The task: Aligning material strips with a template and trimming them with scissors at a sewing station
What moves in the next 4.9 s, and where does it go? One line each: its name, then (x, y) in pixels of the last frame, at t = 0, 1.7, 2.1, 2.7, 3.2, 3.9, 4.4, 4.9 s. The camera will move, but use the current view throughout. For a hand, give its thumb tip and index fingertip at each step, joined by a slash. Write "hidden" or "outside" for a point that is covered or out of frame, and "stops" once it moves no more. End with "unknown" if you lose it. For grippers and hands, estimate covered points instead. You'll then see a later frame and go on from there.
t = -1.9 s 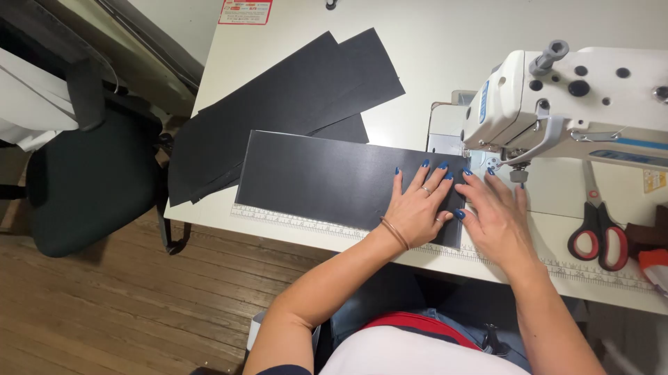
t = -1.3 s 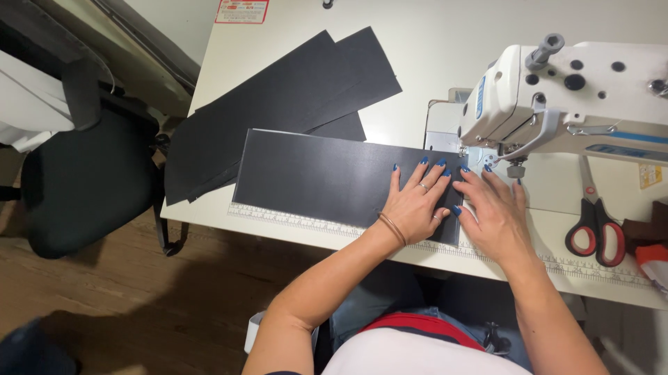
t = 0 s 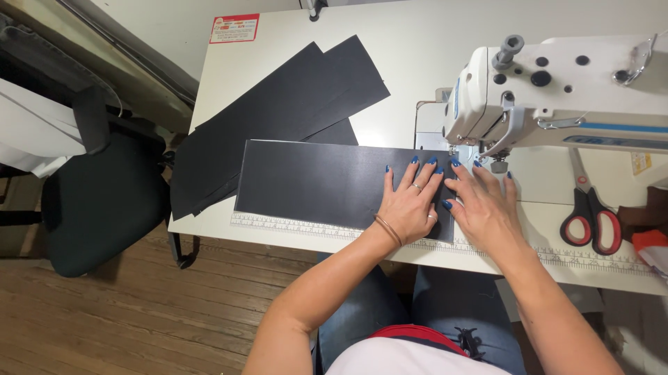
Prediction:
black and white material strip with eyelets: (345, 190) (346, 183) (344, 186) (349, 168) (346, 164) (346, 165) (346, 160) (346, 145)
left hand: (430, 208)/(440, 172) (429, 205)/(440, 169) (428, 208)/(439, 173) (428, 192)/(443, 155) (430, 206)/(443, 183) (421, 214)/(433, 210) (418, 211)/(432, 207) (416, 195)/(434, 191)

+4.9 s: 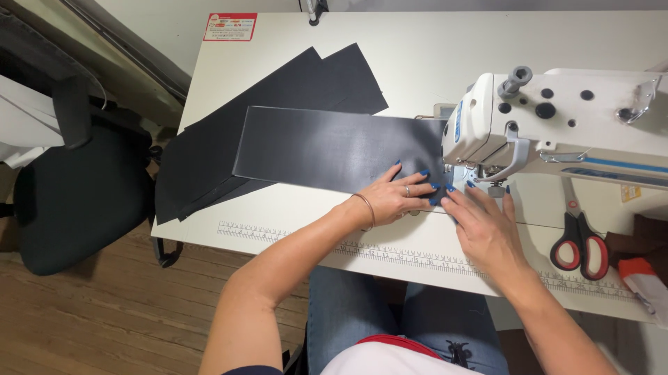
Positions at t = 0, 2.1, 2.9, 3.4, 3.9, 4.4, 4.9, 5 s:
black and white material strip with eyelets: (342, 154) (348, 124) (344, 117) (350, 194) (357, 195) (360, 195) (362, 200) (364, 201)
scissors with red and black handles: (576, 226) (576, 226) (567, 226) (557, 221) (460, 263) (442, 221) (438, 217) (430, 223)
left hand: (411, 209)/(429, 205) (406, 172)/(433, 171) (441, 94)/(420, 66) (392, 115)/(371, 115) (380, 121)/(354, 123) (362, 129)/(357, 133) (358, 135)/(353, 123) (357, 126)/(356, 127)
right hand: (463, 220)/(445, 204) (623, 274)/(657, 248) (581, 256)/(592, 219) (571, 255)/(574, 218) (468, 294)/(457, 252) (449, 232)/(440, 211) (431, 235)/(440, 205) (424, 245)/(432, 209)

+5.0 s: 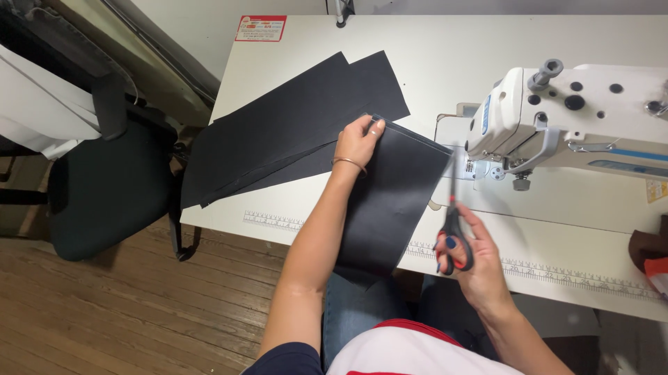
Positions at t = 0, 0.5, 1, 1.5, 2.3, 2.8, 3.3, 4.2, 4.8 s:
black and white material strip with eyelets: (384, 198) (393, 193) (395, 187) (397, 192) (386, 204) (394, 211) (411, 215) (460, 246) (461, 219)
scissors with red and black handles: (453, 217) (408, 205) (384, 165) (392, 168) (604, 202) stops
left hand: (380, 125)/(378, 126) (360, 116)/(363, 119) (358, 116)/(358, 126) (361, 118)/(362, 127) (267, 246)/(280, 244) (338, 277)/(336, 279) (374, 291)/(366, 292) (466, 324)/(494, 296) (502, 279)/(504, 240)
right hand: (445, 238)/(453, 205) (418, 220)/(410, 194) (391, 174)/(386, 155) (396, 179)/(393, 158) (594, 242)/(594, 233) (402, 290)/(402, 280) (435, 299)/(434, 285) (533, 271)/(513, 269) (543, 305)/(537, 263)

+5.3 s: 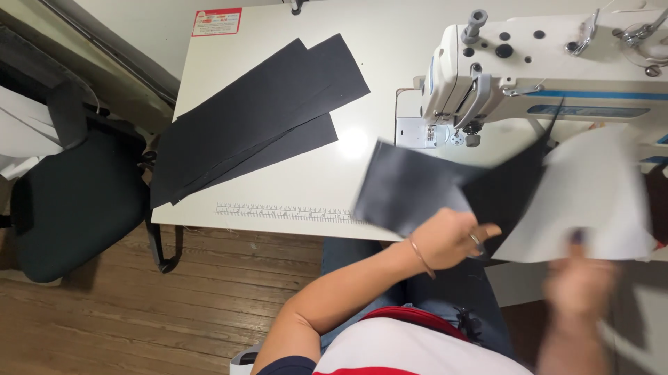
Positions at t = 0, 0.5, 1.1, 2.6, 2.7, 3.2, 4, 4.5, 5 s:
black and white material strip with eyelets: (491, 198) (458, 185) (467, 203) (433, 193) (433, 191) (431, 194) (428, 183) (428, 182) (428, 177)
left hand: (479, 244)/(497, 231) (279, 217)/(276, 209) (484, 240)/(501, 199) (432, 225)/(432, 183) (431, 225)/(430, 183) (403, 231)/(393, 177) (363, 182)/(347, 144) (375, 167)/(377, 150) (429, 174)/(432, 149)
right hand: (575, 228)/(551, 266) (630, 208)/(654, 183) (648, 197)/(648, 148) (614, 237)/(616, 210) (524, 232)/(532, 197) (427, 218)/(421, 183) (430, 201)/(431, 168) stops

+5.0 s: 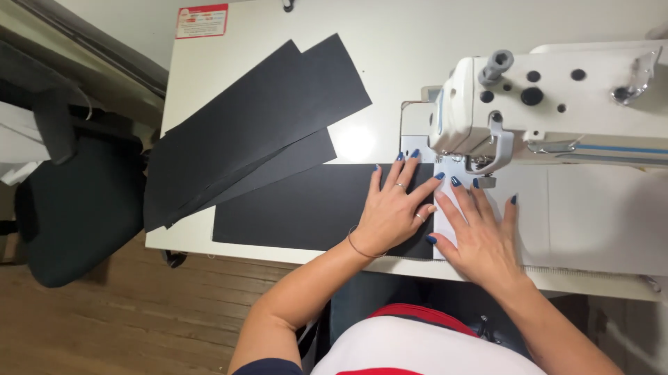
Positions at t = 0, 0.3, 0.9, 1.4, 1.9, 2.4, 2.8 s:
left hand: (434, 209)/(439, 181) (435, 205)/(442, 177) (436, 198)/(442, 169) (432, 196)/(439, 167) (431, 197)/(440, 170) (433, 207)/(437, 173) (433, 207)/(438, 174)
right hand: (433, 238)/(440, 198) (431, 233)/(442, 194) (439, 226)/(443, 189) (433, 221)/(438, 186) (434, 223)/(438, 188) stops

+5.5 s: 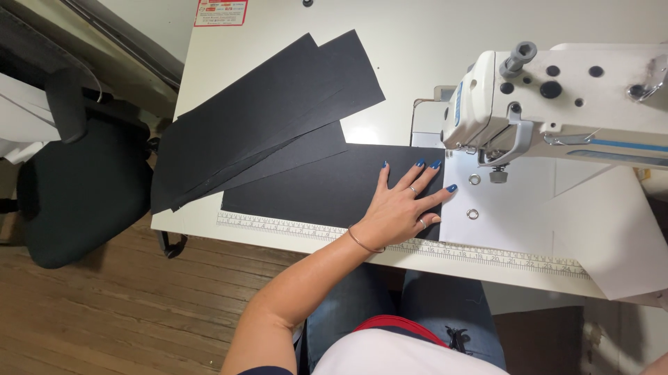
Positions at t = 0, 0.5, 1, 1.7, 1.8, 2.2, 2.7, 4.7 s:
black and white material strip with eyelets: (441, 195) (441, 192) (441, 181) (441, 160) (442, 158) (442, 145) (441, 132) (438, 108)
left hand: (440, 217)/(452, 191) (439, 215)/(450, 190) (435, 203)/(434, 163) (437, 181)/(433, 139) (438, 178)/(432, 138) (438, 164)/(433, 127) (436, 147)/(433, 112) (447, 94)/(437, 67)

